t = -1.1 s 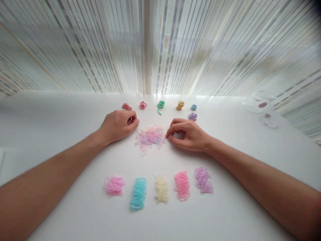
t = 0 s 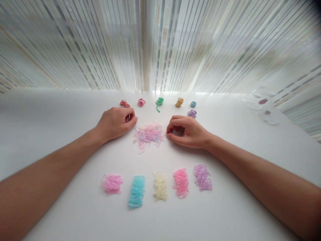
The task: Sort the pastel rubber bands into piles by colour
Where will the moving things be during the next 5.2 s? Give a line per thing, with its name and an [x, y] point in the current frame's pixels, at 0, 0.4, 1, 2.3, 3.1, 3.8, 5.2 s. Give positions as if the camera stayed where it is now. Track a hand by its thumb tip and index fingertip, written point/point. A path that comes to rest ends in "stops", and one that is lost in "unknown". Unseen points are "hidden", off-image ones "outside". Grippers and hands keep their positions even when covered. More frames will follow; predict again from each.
pink rubber band: [164, 135] [163, 136] [166, 141] [168, 145] [168, 144] [188, 163] [183, 179]
right hand: [170, 135]/[168, 136] [169, 137]/[166, 137] [172, 140]/[172, 141] [175, 144]/[173, 145] [175, 142]/[174, 143] [191, 161]/[194, 167] [191, 181]/[192, 182]

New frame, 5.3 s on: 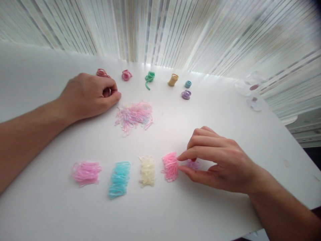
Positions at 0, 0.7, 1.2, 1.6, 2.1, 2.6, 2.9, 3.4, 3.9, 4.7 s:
pink rubber band: [172, 163] [175, 174] [176, 172] [177, 142] [175, 139] [172, 139] [178, 140] [174, 162] [173, 162] hidden
right hand: [179, 165]/[180, 166] [184, 170]/[186, 175] [182, 169]/[186, 174] [183, 139]/[183, 144] [181, 139]/[180, 140] [180, 139]/[181, 145] [187, 140]/[186, 146] [183, 157]/[183, 163] [183, 156]/[181, 162] [187, 141]/[188, 146]

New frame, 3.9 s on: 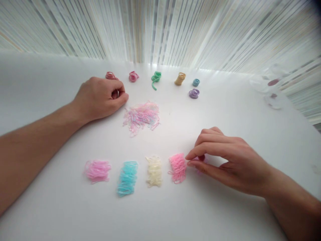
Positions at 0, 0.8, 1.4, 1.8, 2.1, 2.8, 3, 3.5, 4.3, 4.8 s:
lilac rubber band: [155, 126] [155, 126] [155, 126] [155, 126] [155, 126] [155, 127] [155, 129] [167, 120] [202, 137] [200, 150]
right hand: [191, 157]/[189, 163] [195, 142]/[196, 147] [175, 115]/[176, 119] [163, 127]/[161, 128] [161, 126]/[158, 127] [159, 125]/[162, 129] [159, 126]/[163, 130] [176, 118]/[181, 125] [208, 137]/[213, 144] [207, 146]/[209, 152]

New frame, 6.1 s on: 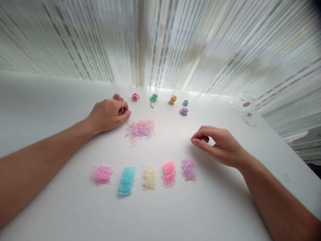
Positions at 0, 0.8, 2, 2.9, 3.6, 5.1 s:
right hand: [193, 141]/[194, 145] [157, 131]/[158, 131] [160, 124]/[159, 127] [163, 143]/[161, 141] [163, 141]/[161, 143] [161, 143]/[162, 144]

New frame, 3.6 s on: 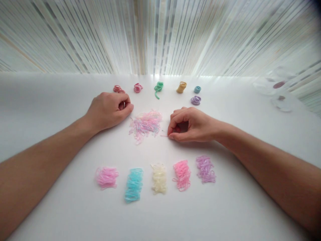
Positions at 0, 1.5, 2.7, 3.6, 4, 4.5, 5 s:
light pink rubber band: [165, 136] [166, 141] [164, 138] [106, 171] [104, 175] [106, 181] hidden
left hand: [129, 106]/[126, 110] [129, 107]/[128, 109] [131, 107]/[130, 111] [133, 107]/[133, 110] stops
right hand: [172, 137]/[170, 139] [170, 139]/[171, 140] [167, 139]/[173, 136] [114, 164]/[119, 175] [113, 170]/[114, 180] [113, 179]/[114, 190] [164, 114]/[171, 118]

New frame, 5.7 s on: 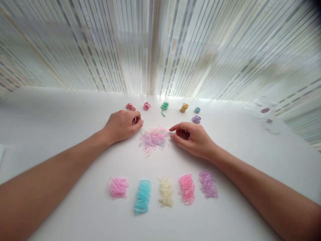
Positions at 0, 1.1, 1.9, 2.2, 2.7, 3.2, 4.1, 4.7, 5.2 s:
pale yellow rubber band: [168, 132] [168, 133] [169, 138] [170, 168] [168, 180] [168, 182] hidden hidden hidden
right hand: [172, 135]/[170, 133] [174, 132]/[171, 135] [175, 140]/[176, 145] [179, 168]/[179, 175] [181, 180]/[177, 188] [182, 182]/[179, 191] [176, 140]/[183, 146] [178, 130]/[182, 136] [179, 131]/[181, 136]

